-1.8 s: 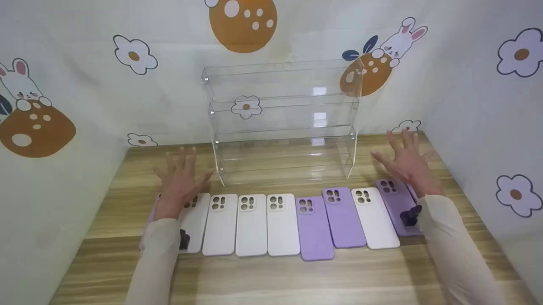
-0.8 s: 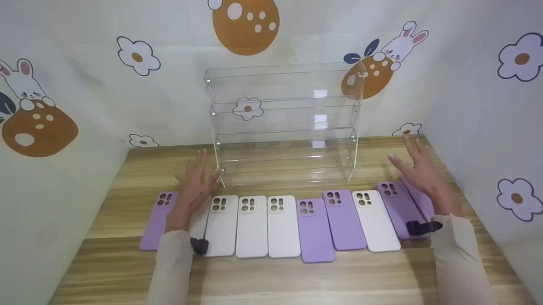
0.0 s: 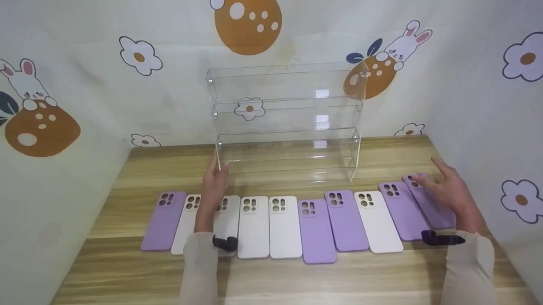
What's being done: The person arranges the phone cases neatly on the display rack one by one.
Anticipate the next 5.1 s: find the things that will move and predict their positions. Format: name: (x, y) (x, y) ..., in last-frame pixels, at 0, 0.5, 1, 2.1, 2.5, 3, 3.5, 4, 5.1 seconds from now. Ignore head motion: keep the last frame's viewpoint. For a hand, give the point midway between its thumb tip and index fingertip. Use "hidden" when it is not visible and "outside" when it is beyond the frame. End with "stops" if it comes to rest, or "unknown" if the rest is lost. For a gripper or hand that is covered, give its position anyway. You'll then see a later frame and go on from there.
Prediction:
purple phone case: (430, 201) (430, 201) (431, 200) (437, 180) (429, 139) (395, 96) (367, 67) (351, 71) (342, 98)
right hand: (421, 167) (419, 180) (418, 184) (428, 161) (430, 119) (402, 74) (375, 46) (356, 53) (345, 79)

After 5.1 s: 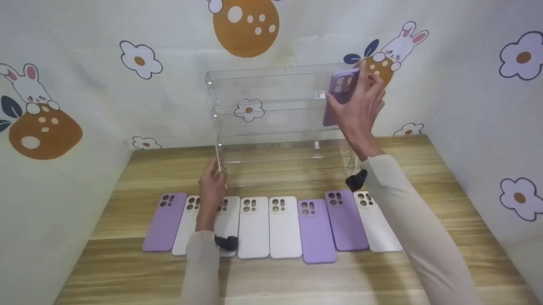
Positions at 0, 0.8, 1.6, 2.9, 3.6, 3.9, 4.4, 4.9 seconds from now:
purple phone case: (403, 210) (403, 210) (403, 210) (405, 212) (409, 214) (411, 206) (395, 183) (367, 163)
right hand: (343, 80) (378, 119) (386, 172) (385, 192) (389, 195) (389, 184) (378, 161) (354, 141)

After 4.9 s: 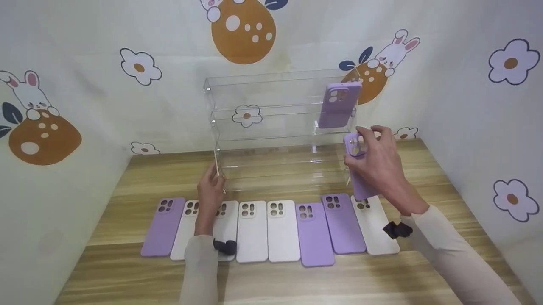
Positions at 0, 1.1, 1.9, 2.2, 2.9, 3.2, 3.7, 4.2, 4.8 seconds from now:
purple phone case: (363, 166) (306, 98) (304, 79) (302, 91) (302, 106) stops
right hand: (350, 145) (292, 76) (292, 60) (289, 72) (291, 88) (289, 88) (292, 103) (322, 130) (343, 162)

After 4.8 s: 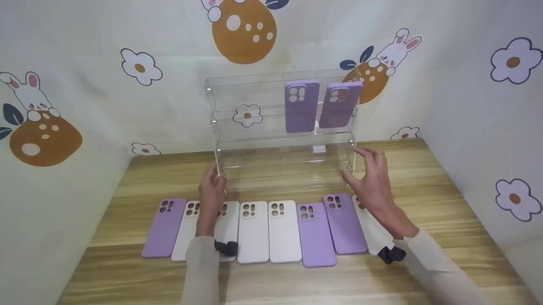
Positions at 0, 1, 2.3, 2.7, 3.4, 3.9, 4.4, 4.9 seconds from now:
white phone case: (375, 225) (375, 225) (381, 227) (382, 221) (365, 177) (326, 145) (280, 113) (261, 82)
right hand: (344, 162) (358, 195) (361, 207) (362, 201) (348, 154) (311, 120) (267, 86) (249, 55)

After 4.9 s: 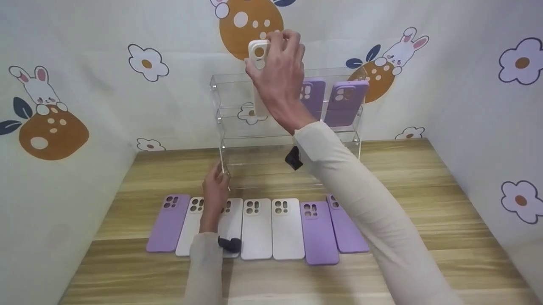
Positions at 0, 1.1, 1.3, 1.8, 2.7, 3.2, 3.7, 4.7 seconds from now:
white phone case: (267, 80) (266, 101) (269, 105) (273, 106) stops
right hand: (256, 52) (253, 80) (255, 86) (256, 86) (293, 113) (333, 145) (347, 176) (336, 203)

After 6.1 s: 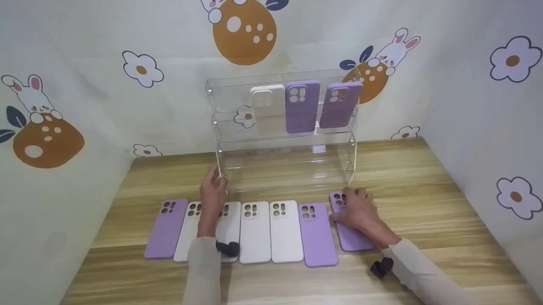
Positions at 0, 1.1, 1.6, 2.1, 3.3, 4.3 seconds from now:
purple phone case: (351, 221) (338, 196) (316, 170) (282, 147) (220, 90) (226, 90)
right hand: (335, 206) (324, 178) (302, 154) (268, 130) (206, 74) (212, 76)

